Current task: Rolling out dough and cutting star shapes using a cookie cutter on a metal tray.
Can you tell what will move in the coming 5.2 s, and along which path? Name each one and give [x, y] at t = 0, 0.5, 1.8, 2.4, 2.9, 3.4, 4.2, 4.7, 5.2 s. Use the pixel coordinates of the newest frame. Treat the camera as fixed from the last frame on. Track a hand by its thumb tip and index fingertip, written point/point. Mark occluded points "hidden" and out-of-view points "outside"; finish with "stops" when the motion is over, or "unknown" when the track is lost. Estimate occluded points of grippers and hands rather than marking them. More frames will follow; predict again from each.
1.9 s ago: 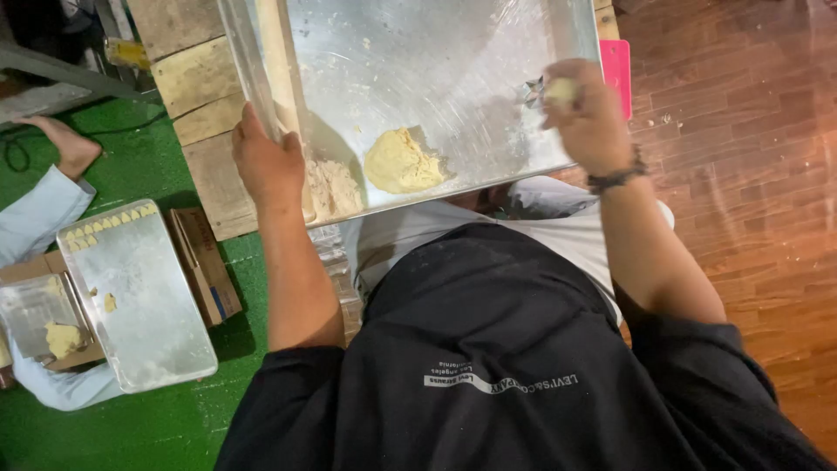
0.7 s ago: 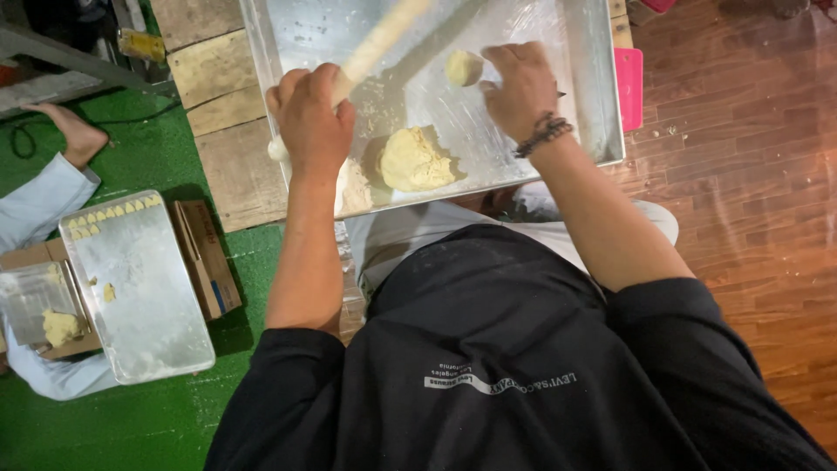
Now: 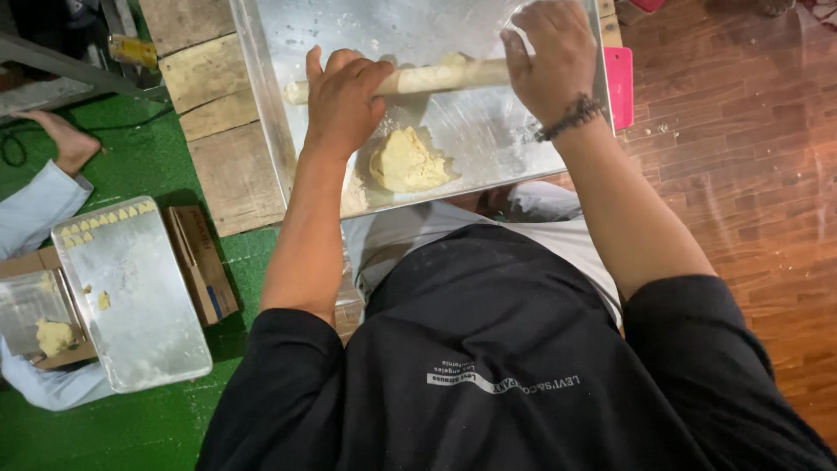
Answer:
wooden rolling pin: [434, 77] [432, 78] [430, 58] [432, 80] [430, 84] [428, 56] [431, 66] [433, 85] [434, 88]
left hand: [373, 104]/[390, 74] [386, 52]/[376, 41] [392, 28]/[366, 6] [398, 68]/[376, 44] [399, 75]/[381, 45] [392, 22]/outside [394, 37]/[370, 4] [401, 76]/[384, 39] [397, 74]/[386, 45]
right hand: [506, 23]/[513, 23] [492, 31]/[500, 11] [484, 5]/outside [485, 42]/[495, 18] [485, 50]/[495, 25] [479, 0]/outside [477, 9]/outside [484, 53]/[498, 26] [485, 57]/[499, 31]

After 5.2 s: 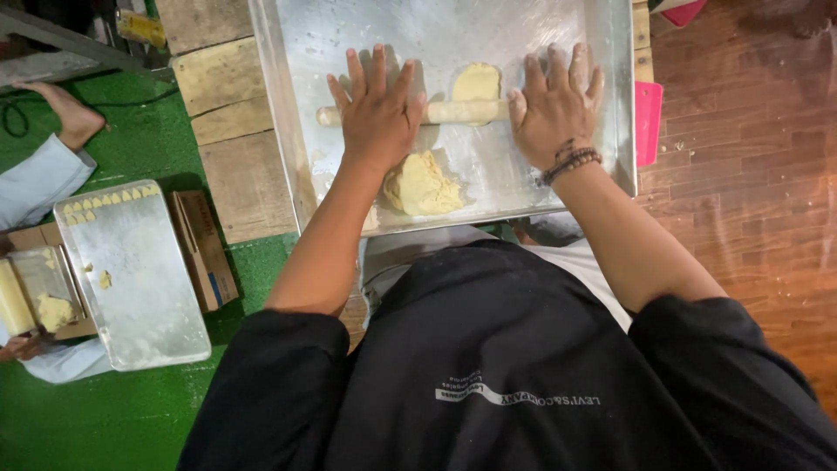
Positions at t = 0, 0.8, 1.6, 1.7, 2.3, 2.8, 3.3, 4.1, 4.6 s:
left hand: [421, 96]/[411, 63] [423, 90]/[413, 53] [419, 121]/[419, 90] [420, 115]/[419, 86] [425, 105]/[418, 71] [421, 129]/[425, 98] [433, 77]/[411, 41] [427, 90]/[415, 44] [429, 78]/[416, 27]
right hand: [514, 88]/[530, 59] [515, 93]/[531, 61] [504, 135]/[528, 88] [508, 130]/[528, 84] [510, 111]/[532, 71] [500, 150]/[528, 97] [516, 74]/[546, 42] [517, 84]/[538, 48] [518, 71]/[537, 38]

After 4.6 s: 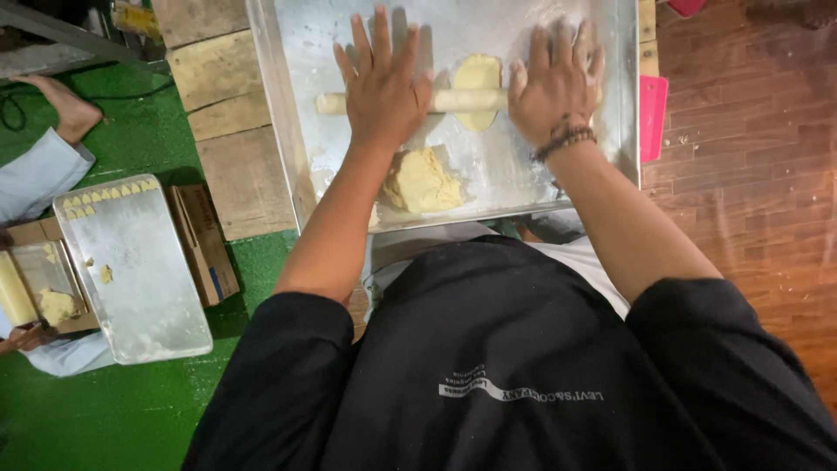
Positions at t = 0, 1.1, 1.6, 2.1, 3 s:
wooden rolling pin: [459, 99] [451, 120] [452, 107] [455, 110] [450, 85]
left hand: [427, 73]/[414, 21] [423, 108]/[421, 69] [432, 78]/[417, 39] [430, 87]/[414, 45] [430, 43]/outside
right hand: [518, 65]/[537, 31] [495, 139]/[531, 86] [503, 99]/[538, 62] [510, 88]/[539, 49] [512, 54]/[540, 25]

